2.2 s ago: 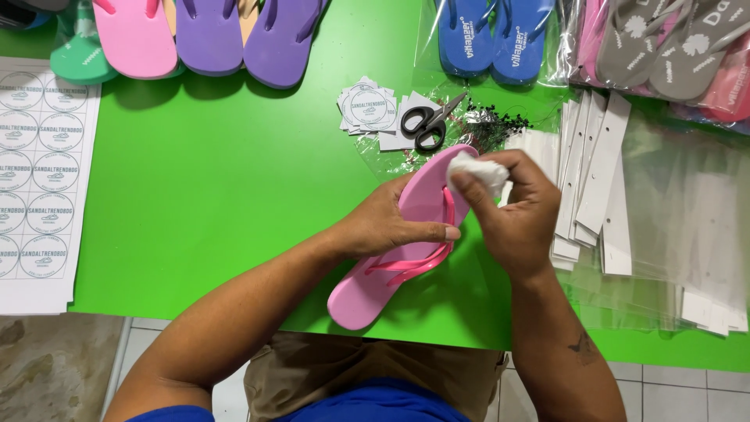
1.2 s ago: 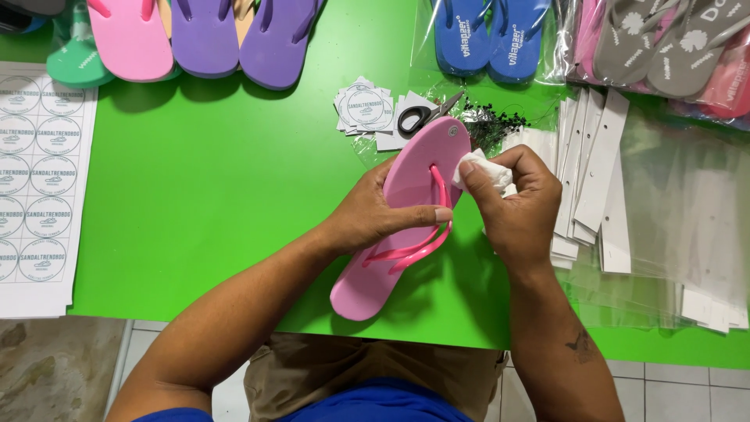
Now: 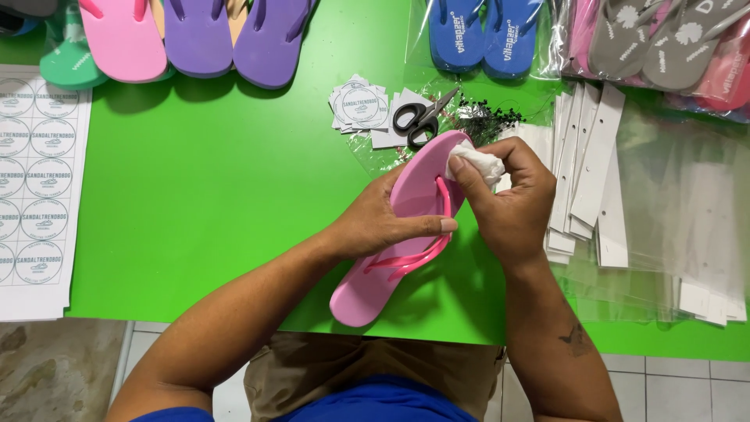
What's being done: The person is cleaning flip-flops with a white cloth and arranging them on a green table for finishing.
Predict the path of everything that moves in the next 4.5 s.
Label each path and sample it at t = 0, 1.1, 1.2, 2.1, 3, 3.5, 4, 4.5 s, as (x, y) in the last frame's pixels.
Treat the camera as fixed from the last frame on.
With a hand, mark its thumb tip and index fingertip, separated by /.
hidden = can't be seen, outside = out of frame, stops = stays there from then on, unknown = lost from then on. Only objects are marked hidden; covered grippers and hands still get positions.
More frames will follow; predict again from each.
pink flip-flop with flower: (403, 230) (391, 207) (390, 209) (377, 167) (386, 159) (355, 128) (327, 113) (346, 118)
crumpled white cloth: (478, 164) (478, 161) (458, 165) (444, 192) (396, 197) (411, 203) (386, 249) (387, 221)
left hand: (453, 228)/(444, 185) (410, 152)/(401, 164) (411, 155)/(403, 169) (350, 121)/(365, 123) (352, 128)/(409, 119) (307, 98)/(359, 100) (276, 95)/(334, 80) (304, 95)/(360, 73)
right hand: (454, 159)/(475, 159) (473, 152)/(474, 140) (462, 158)/(453, 144) (431, 190)/(436, 177) (396, 195)/(397, 177) (398, 202)/(397, 186) (380, 250)/(372, 243) (384, 220)/(381, 204)

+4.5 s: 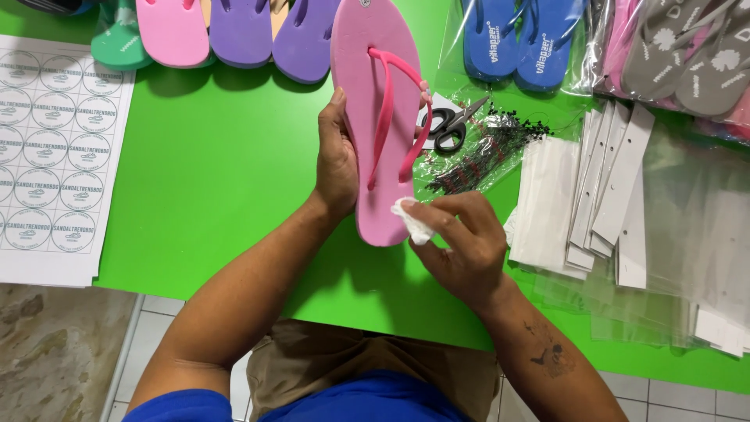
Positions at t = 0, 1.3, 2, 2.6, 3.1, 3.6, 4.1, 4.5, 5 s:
pink flip-flop with flower: (380, 117) (398, 139) (390, 136) (373, 116) (395, 135) (396, 140) (392, 149) (399, 148) (402, 153)
crumpled white cloth: (412, 220) (446, 207) (417, 208) (396, 260) (432, 204) (434, 194) (480, 190) (450, 212) (445, 212)
left hand: (342, 92)/(397, 75) (411, 157)/(401, 122) (393, 163)/(399, 125) (395, 149)/(394, 107) (399, 161)/(403, 123) (405, 166)/(406, 126) (405, 162)/(408, 129) (415, 171)/(420, 132) (410, 175)/(415, 137)
right hand: (409, 219)/(407, 204) (434, 210)/(427, 200) (419, 206)/(410, 205) (388, 250)/(381, 253) (434, 199)/(424, 192) (437, 191)/(429, 190) (469, 200)/(477, 169) (412, 211)/(417, 206) (417, 215)/(418, 213)

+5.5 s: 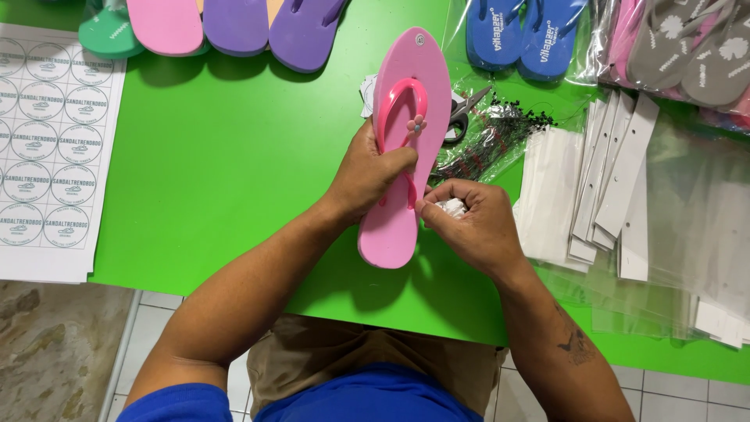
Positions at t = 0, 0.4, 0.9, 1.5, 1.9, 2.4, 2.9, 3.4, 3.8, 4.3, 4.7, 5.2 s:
pink flip-flop with flower: (403, 148) (401, 146) (401, 143) (403, 140) (407, 144) (407, 142) (418, 185) (410, 214) (406, 238) (401, 212) (402, 211) (394, 176)
crumpled white cloth: (451, 207) (458, 208) (451, 209) (475, 195) (491, 172) (492, 159) (505, 158) (541, 148) (512, 164) (523, 153) (508, 156) (463, 184)
left hand: (411, 167)/(418, 127) (409, 167)/(411, 129) (411, 167)/(413, 125) (447, 134)/(425, 107) (409, 107)/(422, 109) (388, 84)/(424, 109) (408, 135)/(417, 141) (446, 184)/(439, 176) (451, 218)/(454, 210) (440, 164)/(434, 164) (444, 167)/(435, 164) (414, 115)/(399, 118)
right hand: (424, 211)/(423, 208) (423, 203)/(418, 207) (418, 201)/(419, 203) (465, 162)/(454, 173) (476, 183)/(482, 139) (507, 154)/(478, 133) (499, 159)/(500, 146) (536, 155)/(551, 137) (503, 161)/(495, 151) (513, 154)/(516, 140) (495, 154)/(502, 143) (450, 184)/(460, 171)

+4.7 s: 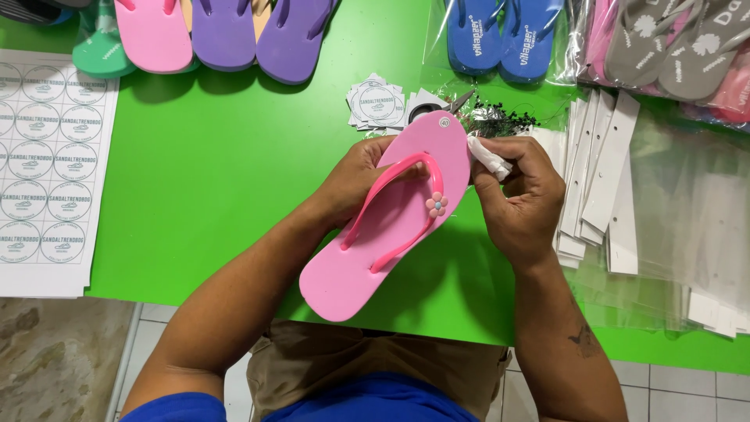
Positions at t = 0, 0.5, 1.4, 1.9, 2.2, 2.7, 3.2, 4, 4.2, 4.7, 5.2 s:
pink flip-flop with flower: (389, 215) (381, 181) (314, 119) (327, 131) (343, 139) (344, 143) (349, 151) (368, 149) (370, 154) stops
crumpled white cloth: (489, 157) (446, 186) (411, 229) (453, 206) (417, 227) (413, 234) (406, 238) (443, 210) (439, 213) (433, 217) (433, 217)
left hand: (427, 170)/(419, 167) (397, 121)/(383, 124) (276, 69)/(273, 65) (304, 73)/(298, 71) (326, 84)/(314, 75) (326, 90)/(316, 84) (332, 91)/(328, 95) (363, 103)/(344, 80) (368, 108)/(357, 97) stops
right hand: (476, 156)/(482, 144) (434, 186)/(443, 173) (399, 230)/(403, 216) (432, 199)/(447, 174) (423, 207)/(394, 174) (422, 206)/(392, 174) (410, 200)/(386, 175) (412, 200)/(410, 199) (407, 203)/(404, 202) (406, 203)/(405, 206) (408, 201)/(408, 210)

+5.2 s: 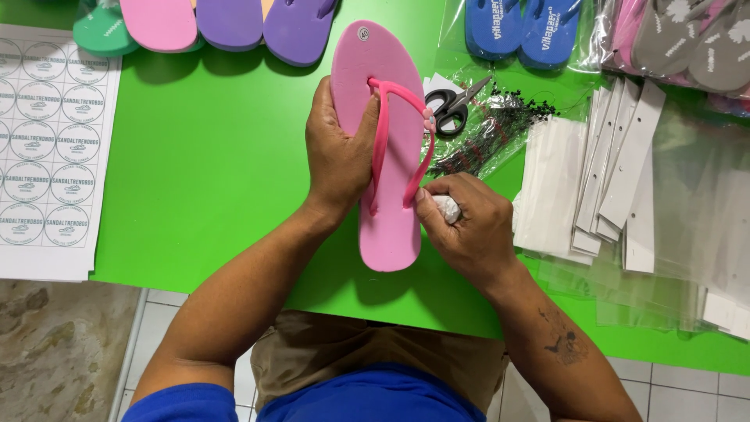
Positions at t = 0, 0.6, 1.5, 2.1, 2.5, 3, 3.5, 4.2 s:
pink flip-flop with flower: (382, 145) (386, 146) (368, 91) (373, 254) (366, 249) (370, 229) (383, 220) (378, 166)
crumpled white cloth: (445, 209) (443, 207) (482, 198) (496, 204) (484, 149) (490, 153) (485, 147) (434, 183)
left hand: (377, 95)/(365, 81) (382, 97)/(370, 90) (299, 64)/(302, 51) (436, 222)/(424, 229) (435, 203)/(421, 217) (426, 165)/(412, 182) (423, 148)/(418, 162) (366, 87)/(371, 101)
right hand: (419, 191)/(419, 200) (421, 191)/(420, 196) (466, 167)/(460, 186) (467, 188)/(465, 202) (479, 154)/(476, 128) (481, 155)/(478, 139) (476, 145)/(481, 130) (427, 185)/(427, 175)

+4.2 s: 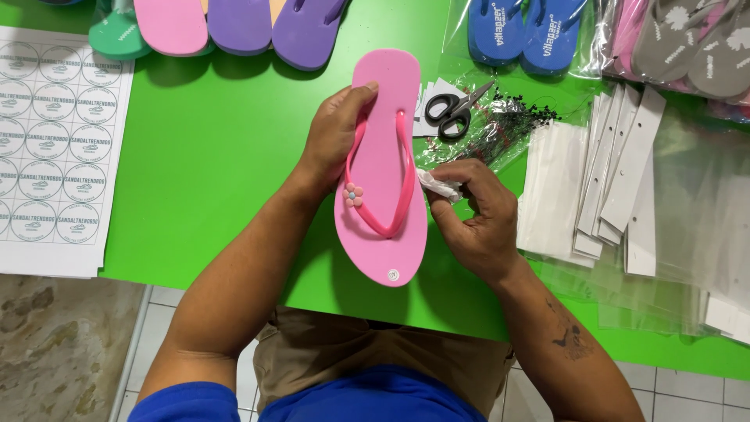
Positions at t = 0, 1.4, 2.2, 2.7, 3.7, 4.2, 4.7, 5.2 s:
pink flip-flop with flower: (383, 168) (447, 84) (444, 188) (440, 186) (428, 176) (429, 176) (413, 186) (412, 190)
crumpled white cloth: (438, 184) (529, 148) (514, 155) (514, 179) (491, 188) (482, 193) (469, 192) (481, 192)
left hand: (372, 91)/(378, 105) (399, 109)/(372, 80) (442, 166)/(454, 152) (449, 164)/(453, 124) (419, 127)/(409, 124) (396, 112)/(393, 94) (380, 116)/(378, 99) (361, 96)/(358, 91)
right hand: (432, 186)/(431, 176) (541, 131)/(534, 134) (507, 142)/(506, 149) (463, 165)/(466, 166) (449, 169)/(450, 176) (460, 161)/(455, 181) (436, 165)/(436, 187) (498, 151)/(475, 137)

